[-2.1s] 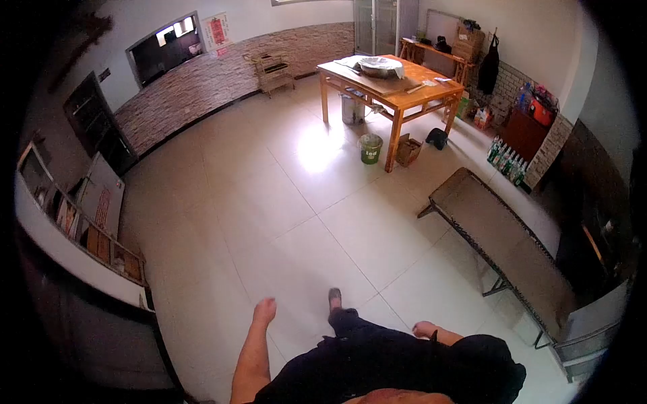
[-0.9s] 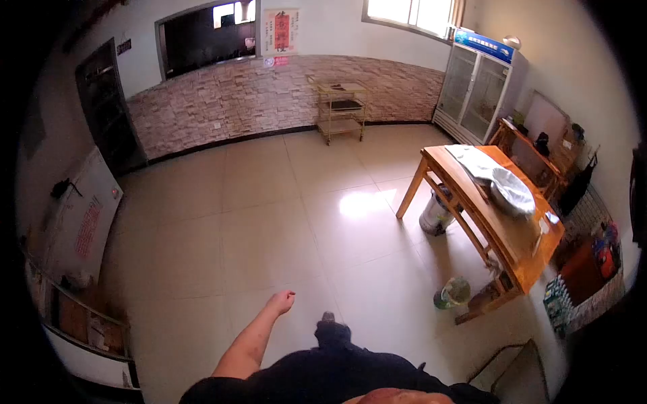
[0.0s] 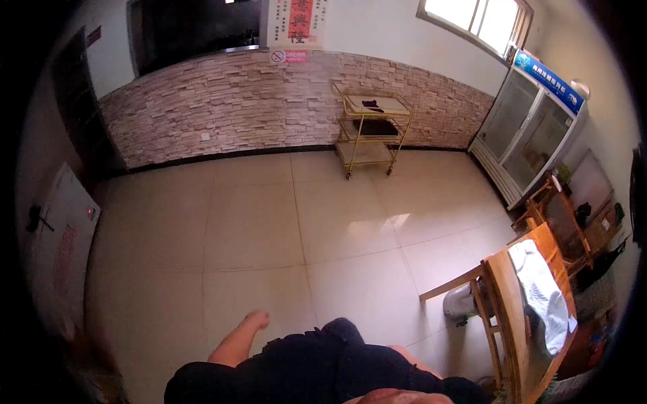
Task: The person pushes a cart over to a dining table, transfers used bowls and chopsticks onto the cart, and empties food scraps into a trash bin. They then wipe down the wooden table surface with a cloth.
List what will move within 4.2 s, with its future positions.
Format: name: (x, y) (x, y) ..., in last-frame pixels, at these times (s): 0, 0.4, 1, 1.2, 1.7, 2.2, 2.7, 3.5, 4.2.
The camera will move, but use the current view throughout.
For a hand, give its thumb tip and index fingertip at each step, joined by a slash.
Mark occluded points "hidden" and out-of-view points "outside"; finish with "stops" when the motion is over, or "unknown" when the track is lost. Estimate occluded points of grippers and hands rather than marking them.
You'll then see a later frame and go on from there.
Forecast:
purple cloth: (372, 105) (372, 105) (372, 105) (372, 105) (370, 104) (369, 102) (335, 76) (341, 91) (329, 107)
left hand: (267, 318)/(266, 317) (290, 230)/(289, 230) (271, 166)/(269, 170) (289, 129)/(288, 132) (293, 105)/(292, 108) (314, 87)/(315, 89) (336, 69)/(341, 70) (336, 82)/(337, 82) (325, 88)/(324, 88)
right hand: (384, 359)/(383, 355) (409, 276)/(410, 278) (352, 126)/(351, 124) (353, 110)/(354, 108) (372, 98)/(377, 96) (372, 91)/(374, 93) (342, 58)/(342, 58) (335, 84)/(343, 82) (329, 100)/(333, 101)

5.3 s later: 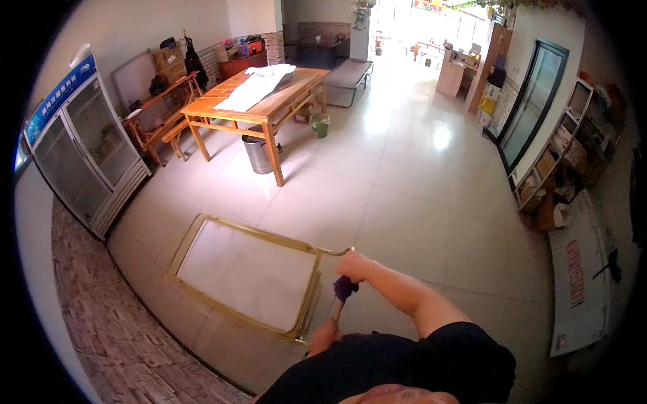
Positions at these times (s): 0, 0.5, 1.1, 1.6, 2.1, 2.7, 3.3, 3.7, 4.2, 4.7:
gold serving cart with marble top: (251, 273) (283, 231) (331, 188) (360, 151) (378, 118) (393, 96) (397, 77) (398, 69) (398, 62) (397, 55)
purple cloth: (345, 288) (343, 301) (346, 255) (361, 190) (371, 142) (386, 103) (396, 81) (398, 71) (400, 63) (399, 57)
left hand: (338, 330)/(334, 324) (312, 320)/(306, 317) (321, 254)/(315, 250) (336, 184)/(330, 180) (353, 130)/(347, 129) (371, 94)/(369, 97) (384, 75)/(382, 79) (387, 65)/(386, 67) (393, 59)/(391, 59) (393, 53)/(391, 54)
right hand: (352, 275)/(348, 273) (353, 295)/(351, 285) (349, 256)/(353, 243) (363, 191)/(366, 184) (373, 140)/(377, 136) (388, 103)/(390, 101) (397, 81)/(399, 79) (399, 71)/(401, 70) (401, 62)/(402, 62) (400, 57)/(401, 56)

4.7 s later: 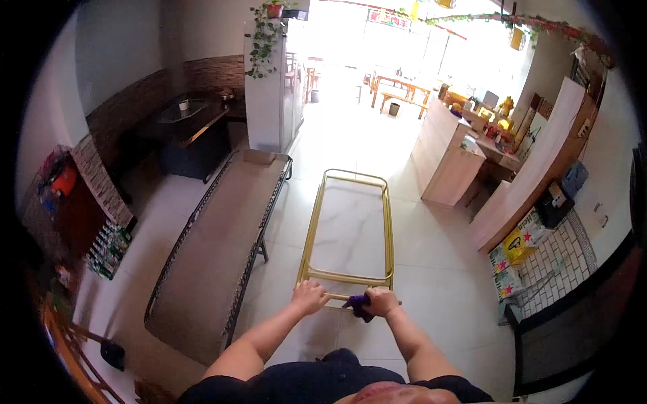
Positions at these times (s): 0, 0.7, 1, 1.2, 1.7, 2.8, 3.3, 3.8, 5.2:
gold serving cart with marble top: (350, 228) (349, 129) (346, 111) (345, 103) (343, 88) (342, 68) (340, 64) (340, 60) (338, 54)
purple cloth: (359, 305) (354, 168) (354, 144) (353, 130) (350, 106) (345, 79) (344, 73) (343, 68) (340, 60)
left hand: (330, 297)/(322, 294) (338, 158)/(332, 159) (339, 133)/(333, 134) (336, 123)/(333, 121) (335, 102)/(333, 100) (334, 77)/(333, 76) (335, 71)/(334, 70) (335, 66)/(334, 66) (333, 58)/(333, 58)
right hand: (363, 305)/(369, 297) (356, 166)/(357, 160) (359, 143)/(362, 139) (359, 130)/(360, 128) (354, 106)/(355, 104) (348, 79)/(348, 78) (346, 73)/(347, 73) (345, 68)/(346, 68) (341, 59)/(342, 59)

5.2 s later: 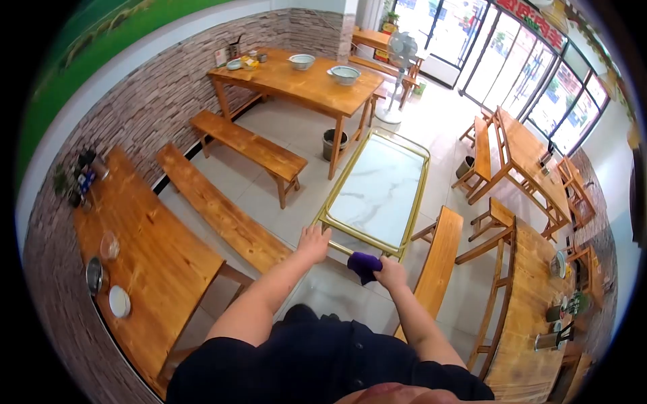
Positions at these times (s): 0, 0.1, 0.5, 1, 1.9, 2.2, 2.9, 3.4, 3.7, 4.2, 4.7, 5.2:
gold serving cart with marble top: (377, 192) (381, 179) (393, 143) (397, 122) (393, 110) stops
purple cloth: (364, 266) (372, 245) (393, 181) (403, 146) (391, 113) (399, 114) (405, 116) (406, 115) (398, 112) (389, 115) stops
large blue-rimmed bowl: (345, 74) (345, 74) (345, 74) (345, 74) (345, 74) (348, 72) (407, 88) stops
pair of pale chopsticks: hidden hidden hidden (356, 63) (349, 68) (353, 67) (410, 85) (414, 88) (407, 81) stops
left hand: (323, 242)/(327, 231) (332, 226)/(336, 216) (359, 166)/(362, 158) (375, 134)/(376, 128) (339, 78)/(341, 81) (341, 75)/(343, 77) (401, 88)/(403, 92) (404, 89)/(405, 93) (365, 72)/(367, 76) (297, 64)/(300, 69) stops
right hand: (375, 268)/(381, 264) (382, 248)/(387, 244) (402, 182)/(406, 180) (410, 147)/(413, 145) (389, 109)/(389, 111) stops

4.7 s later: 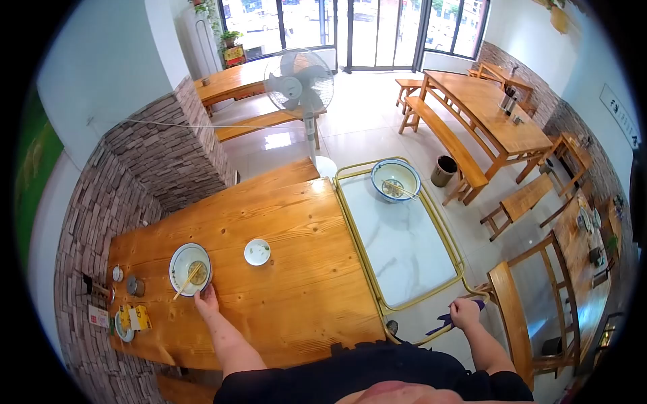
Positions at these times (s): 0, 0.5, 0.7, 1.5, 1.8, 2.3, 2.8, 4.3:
blue-rimmed bowl with leftover soup: (190, 270) (191, 270) (190, 270) (198, 276) (214, 285) (315, 264) (387, 196) (396, 177)
pair of pale chopsticks: (401, 190) (401, 190) (401, 190) (401, 190) (401, 190) (404, 187) (415, 186) (433, 173)
pair of yellow wooden chopsticks: (186, 283) (186, 283) (186, 282) (194, 289) (206, 296) (303, 271) (372, 200) (384, 178)
left hand: (196, 288)/(201, 285) (196, 288)/(200, 285) (193, 289)/(199, 287) (203, 297)/(206, 290) (216, 310)/(218, 303) (306, 295)/(302, 281) (378, 216)/(378, 210) (398, 206)/(385, 208)
right hand: (453, 306)/(454, 308) (454, 305)/(454, 307) (454, 305)/(454, 307) (452, 304)/(452, 305) (446, 256)/(446, 248) (408, 195)/(418, 186) (428, 190)/(427, 190) (447, 170)/(445, 169)

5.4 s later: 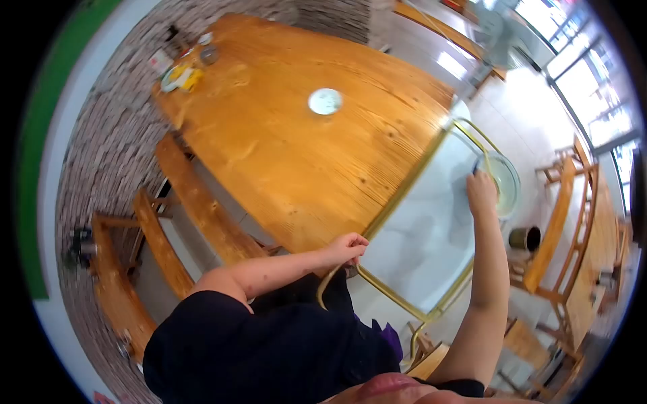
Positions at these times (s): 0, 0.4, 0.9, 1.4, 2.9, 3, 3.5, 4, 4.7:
purple cloth: (389, 340) (389, 340) (389, 340) (390, 349) (300, 280) (289, 258) (185, 88) (208, 90) (272, 60)
small white dish: (325, 101) (325, 101) (329, 103) (437, 200) (431, 199) (431, 199) (431, 199) (431, 199) hidden
left hand: (364, 248)/(367, 245) (314, 126)/(304, 120) (322, 110)/(326, 101) (423, 193)/(431, 182) (267, 279)/(284, 275) (261, 245)/(275, 239) (162, 104)/(163, 93) (212, 94)/(208, 82) (277, 60)/(278, 53)
right hand: (474, 184)/(473, 184) (464, 208)/(466, 193) (403, 342)/(409, 336) (372, 338)/(377, 334) (307, 289)/(312, 273) (294, 257)/(301, 244) (179, 115)/(178, 106) (234, 127)/(237, 126) (241, 151)/(244, 151)

